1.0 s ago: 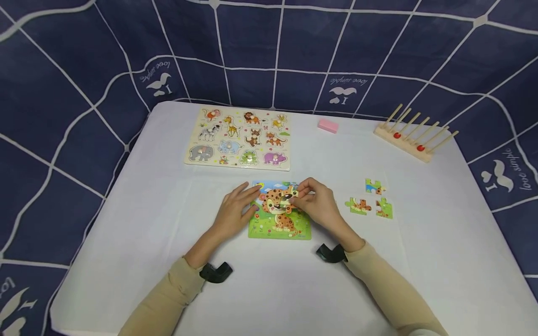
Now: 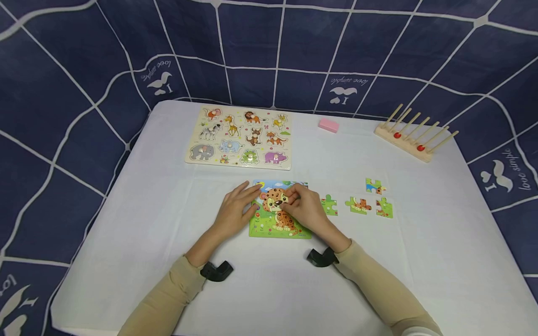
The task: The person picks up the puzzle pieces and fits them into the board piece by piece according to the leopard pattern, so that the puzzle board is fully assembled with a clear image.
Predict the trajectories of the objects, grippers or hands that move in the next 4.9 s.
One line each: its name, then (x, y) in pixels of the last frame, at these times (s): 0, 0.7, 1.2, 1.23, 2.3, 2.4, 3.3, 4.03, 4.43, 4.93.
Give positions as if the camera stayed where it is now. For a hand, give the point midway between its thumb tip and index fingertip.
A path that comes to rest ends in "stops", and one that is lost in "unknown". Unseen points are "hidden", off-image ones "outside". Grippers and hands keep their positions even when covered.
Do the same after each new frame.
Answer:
left hand: (255, 199) (256, 199) (257, 200) (257, 200) (267, 211) stops
right hand: (280, 203) (281, 205) (281, 205) (281, 205) (319, 192) (335, 187) (380, 182) (379, 187) (380, 186) (383, 183)

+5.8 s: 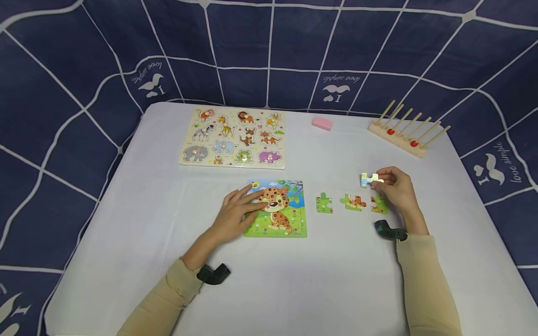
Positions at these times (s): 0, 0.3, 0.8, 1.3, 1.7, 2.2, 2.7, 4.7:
blue and green puzzle piece: (370, 180) (369, 180) (367, 177) (356, 177) (345, 180) (323, 188) (304, 193) (295, 195)
right hand: (377, 179) (378, 177) (375, 174) (363, 175) (351, 177) (330, 185) (311, 190) (296, 193)

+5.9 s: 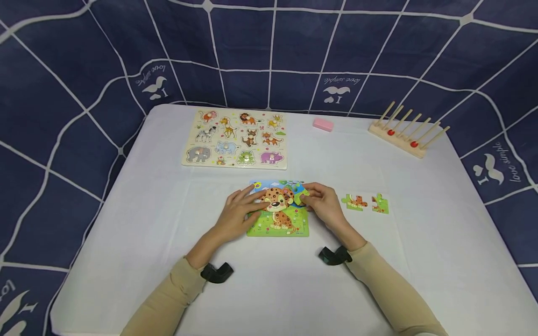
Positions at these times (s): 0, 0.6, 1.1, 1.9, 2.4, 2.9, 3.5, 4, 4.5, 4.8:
right hand: (298, 192) (299, 193) (297, 197) (295, 202) (295, 204) (304, 197) (338, 192) (334, 197) (332, 200) (331, 202)

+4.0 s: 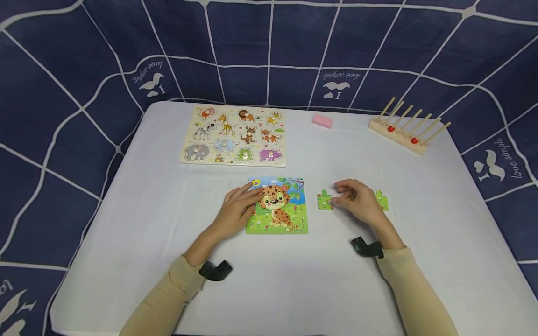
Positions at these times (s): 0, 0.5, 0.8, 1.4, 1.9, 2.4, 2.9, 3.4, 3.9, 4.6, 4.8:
green grass corner puzzle piece: (324, 201) (324, 201) (324, 201) (325, 200) (325, 198) (273, 214) (262, 218) stops
right hand: (333, 194) (331, 198) (330, 200) (329, 203) (329, 197) (276, 211) (262, 216) (262, 217) (260, 217) (300, 205) (330, 197)

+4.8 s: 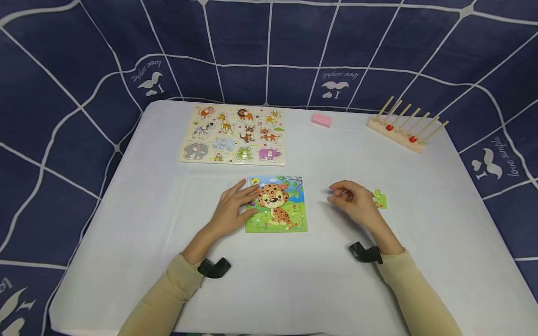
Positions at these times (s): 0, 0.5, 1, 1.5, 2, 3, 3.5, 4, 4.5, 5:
leopard body puzzle piece: (353, 198) (353, 198) (353, 198) (353, 198) (353, 197) (352, 197) (319, 199) (279, 214) (276, 217) (275, 217)
right hand: (328, 195) (368, 185) (367, 187) (363, 190) (358, 197) (361, 196) (325, 197) (282, 211) (277, 215) (277, 217)

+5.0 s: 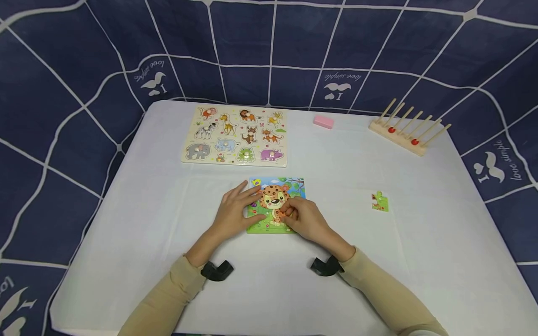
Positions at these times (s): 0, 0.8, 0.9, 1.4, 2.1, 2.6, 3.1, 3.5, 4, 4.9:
green corner puzzle piece with leopard tail: (380, 202) (380, 202) (380, 202) (380, 202) (380, 202) (382, 200) (382, 201) (384, 201) (375, 197) (298, 213)
right hand: (279, 218) (288, 214) (302, 210) (374, 196) (389, 195) (384, 203) (383, 206) (387, 204) (382, 198) (300, 211)

